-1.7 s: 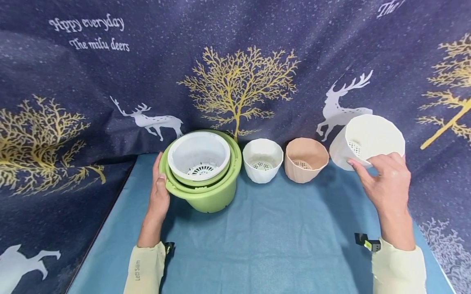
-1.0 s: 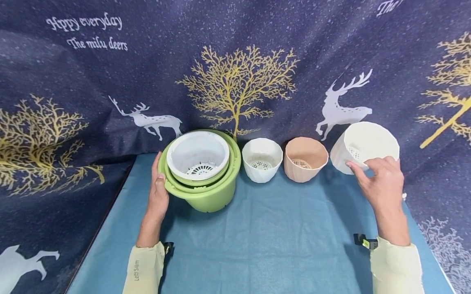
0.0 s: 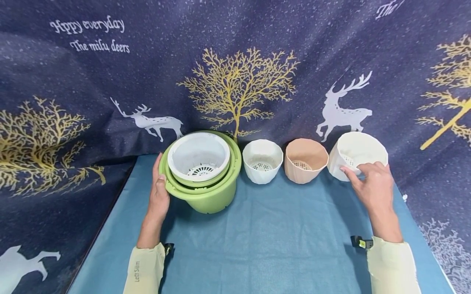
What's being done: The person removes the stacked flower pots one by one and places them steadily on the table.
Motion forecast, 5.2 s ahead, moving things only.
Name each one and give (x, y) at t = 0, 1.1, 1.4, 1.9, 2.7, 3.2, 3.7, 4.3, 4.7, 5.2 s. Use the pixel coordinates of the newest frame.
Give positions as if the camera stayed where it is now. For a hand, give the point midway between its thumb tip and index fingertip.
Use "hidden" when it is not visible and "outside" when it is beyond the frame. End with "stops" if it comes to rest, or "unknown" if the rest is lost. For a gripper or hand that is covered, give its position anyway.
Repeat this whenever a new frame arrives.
cream ribbed flower pot: (358, 156) (353, 161) (352, 163) stops
right hand: (350, 174) (346, 179) (344, 179) (343, 181) (343, 177) (342, 174) (341, 169) (330, 167) (319, 167) (300, 168)

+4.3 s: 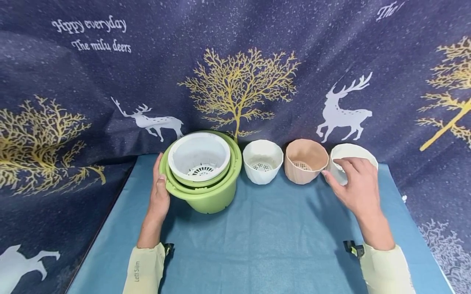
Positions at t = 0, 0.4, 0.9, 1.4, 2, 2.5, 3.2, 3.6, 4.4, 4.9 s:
right hand: (330, 168) (319, 168) (301, 169) (279, 169) (261, 170) (248, 172) (232, 174) (223, 175) (209, 178) (200, 180)

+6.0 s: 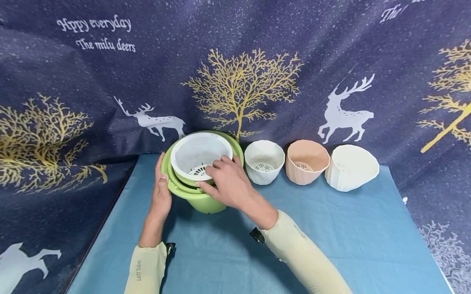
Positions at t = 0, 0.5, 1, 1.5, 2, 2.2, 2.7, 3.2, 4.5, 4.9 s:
round white flower pot with slotted base: (202, 158) (202, 158) (202, 157) (202, 156) (202, 154) (203, 153) (203, 150) (207, 145) (228, 143) (241, 148)
right hand: (203, 180) (207, 182) (208, 181) (207, 179) (207, 177) (208, 176) (210, 174) (213, 171) (236, 177) (246, 180)

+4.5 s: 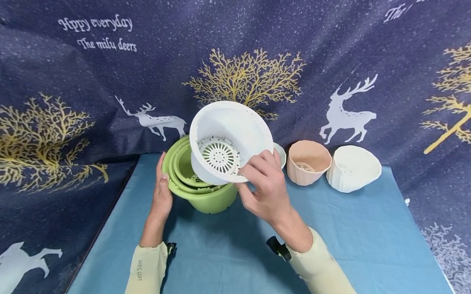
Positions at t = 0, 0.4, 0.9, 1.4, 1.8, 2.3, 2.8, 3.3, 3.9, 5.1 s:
round white flower pot with slotted base: (230, 144) (242, 148) (253, 155) (264, 164) (272, 170) (281, 177) (282, 185) (278, 193) (272, 200) (266, 207)
right hand: (237, 177) (247, 181) (257, 188) (273, 197) (282, 204) (290, 212) (293, 219) (289, 225) (283, 230) (275, 234)

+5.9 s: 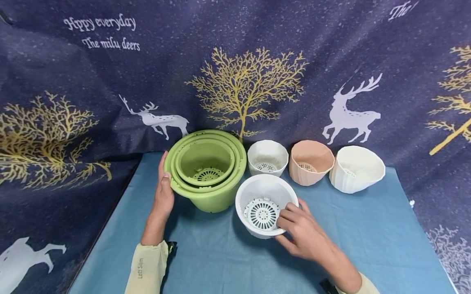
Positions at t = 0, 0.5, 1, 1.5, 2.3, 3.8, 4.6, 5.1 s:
right hand: (275, 234) (272, 235) (269, 233) (269, 229) (265, 217) (252, 198) (237, 188) (228, 185)

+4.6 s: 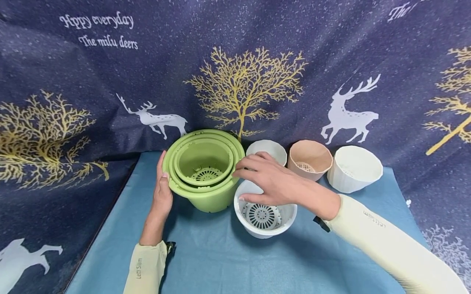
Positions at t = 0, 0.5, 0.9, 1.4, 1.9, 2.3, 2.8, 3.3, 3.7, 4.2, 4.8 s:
right hand: (236, 188) (227, 185) (221, 185) (217, 185) (213, 186) (213, 187) (212, 187) (214, 191) (219, 194) stops

